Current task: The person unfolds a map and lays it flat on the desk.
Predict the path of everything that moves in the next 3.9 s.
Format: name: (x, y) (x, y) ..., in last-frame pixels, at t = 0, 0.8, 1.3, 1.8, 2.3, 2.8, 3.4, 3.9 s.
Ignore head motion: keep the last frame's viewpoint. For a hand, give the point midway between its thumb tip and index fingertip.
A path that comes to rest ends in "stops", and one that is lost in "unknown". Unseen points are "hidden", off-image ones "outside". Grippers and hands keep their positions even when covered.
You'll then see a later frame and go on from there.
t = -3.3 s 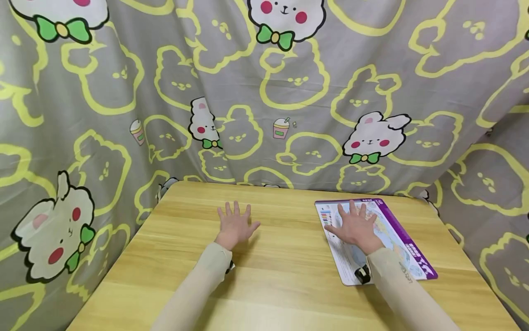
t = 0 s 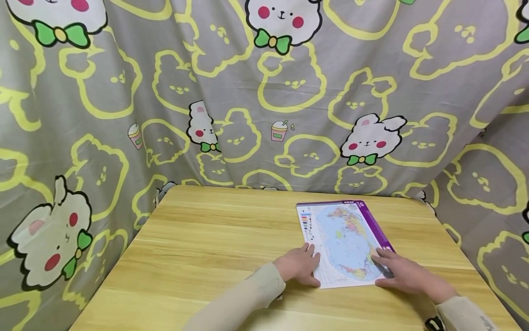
folded world map with purple border: (347, 241) (327, 240) (316, 239) (306, 239) (294, 239) (289, 238) stops
left hand: (321, 272) (298, 270) (286, 269) (275, 269) (265, 267) (258, 265) (260, 264) (264, 268)
right hand: (376, 273) (357, 273) (345, 274) (334, 274) (324, 273) (317, 272) (317, 271) (320, 268)

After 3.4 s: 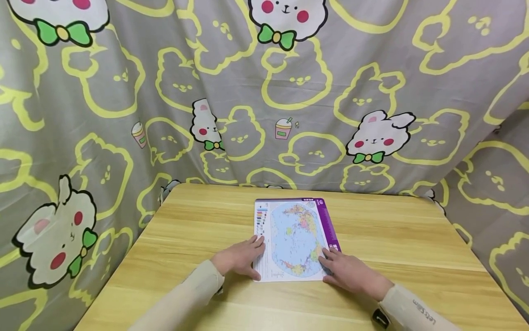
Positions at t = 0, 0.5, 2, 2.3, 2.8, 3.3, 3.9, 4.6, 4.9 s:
left hand: (264, 264) (268, 268) (277, 276) (279, 274) (282, 273) (285, 272) (271, 247) (259, 230) (260, 233)
right hand: (322, 271) (325, 269) (335, 256) (335, 253) (335, 246) (335, 242) (326, 252) (296, 281) (290, 285)

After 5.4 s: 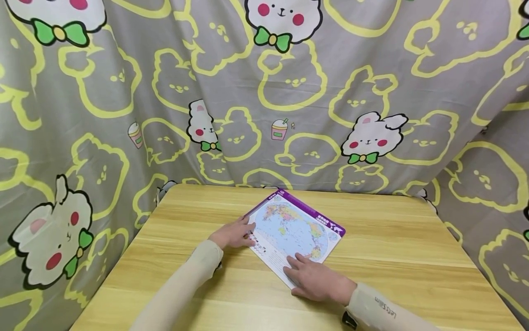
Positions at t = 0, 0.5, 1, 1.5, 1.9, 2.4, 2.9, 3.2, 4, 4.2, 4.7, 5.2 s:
left hand: (255, 235) (255, 238) (255, 243) (256, 247) (257, 252) (260, 258) (262, 262) (264, 265) (268, 269) (269, 270) (272, 273) unknown
right hand: (287, 284) (289, 285) (295, 285) (304, 282) (311, 279) (317, 274) (321, 268) (324, 264) (326, 255) (324, 254) (324, 250) (324, 246)

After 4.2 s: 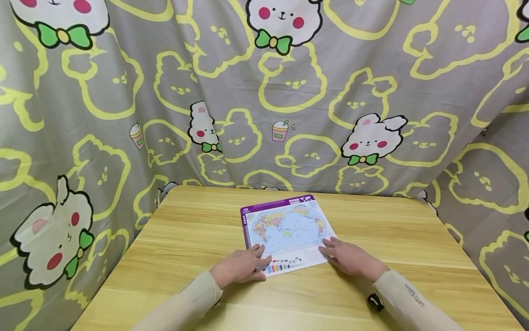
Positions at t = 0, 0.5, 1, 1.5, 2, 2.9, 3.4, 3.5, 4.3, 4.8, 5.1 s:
right hand: (325, 255) (324, 251) (324, 247) (323, 243) (322, 239) (307, 254) (285, 273) (281, 275) (271, 281) (274, 281) (277, 282)

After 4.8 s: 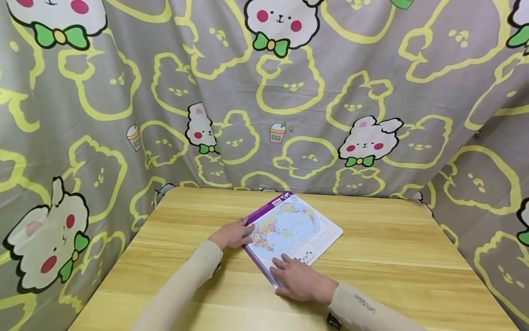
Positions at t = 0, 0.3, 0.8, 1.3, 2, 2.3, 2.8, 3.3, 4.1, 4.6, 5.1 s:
folded world map with purple border: (285, 236) (286, 236) (286, 236) (288, 237) (288, 236) (287, 235) (287, 233) (286, 231) (286, 226) stops
left hand: (254, 235) (254, 237) (255, 241) (255, 246) (256, 253) (256, 256) (257, 259) (259, 259) (262, 253) (262, 252) (250, 250)
right hand: (272, 283) (275, 284) (280, 285) (286, 284) (292, 281) (295, 279) (298, 275) (299, 269) (301, 258) unknown

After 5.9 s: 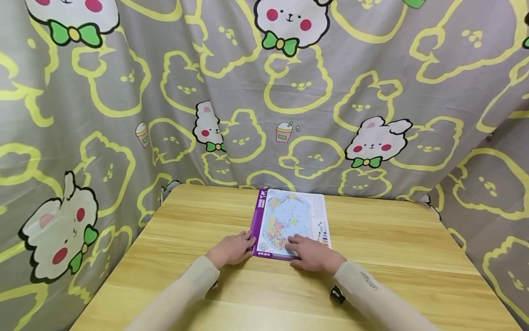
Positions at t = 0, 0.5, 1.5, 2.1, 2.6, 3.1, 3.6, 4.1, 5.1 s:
folded world map with purple border: (290, 223) (291, 224) (291, 223) (292, 223) (294, 222) (297, 220) (300, 220) (304, 220) (305, 220)

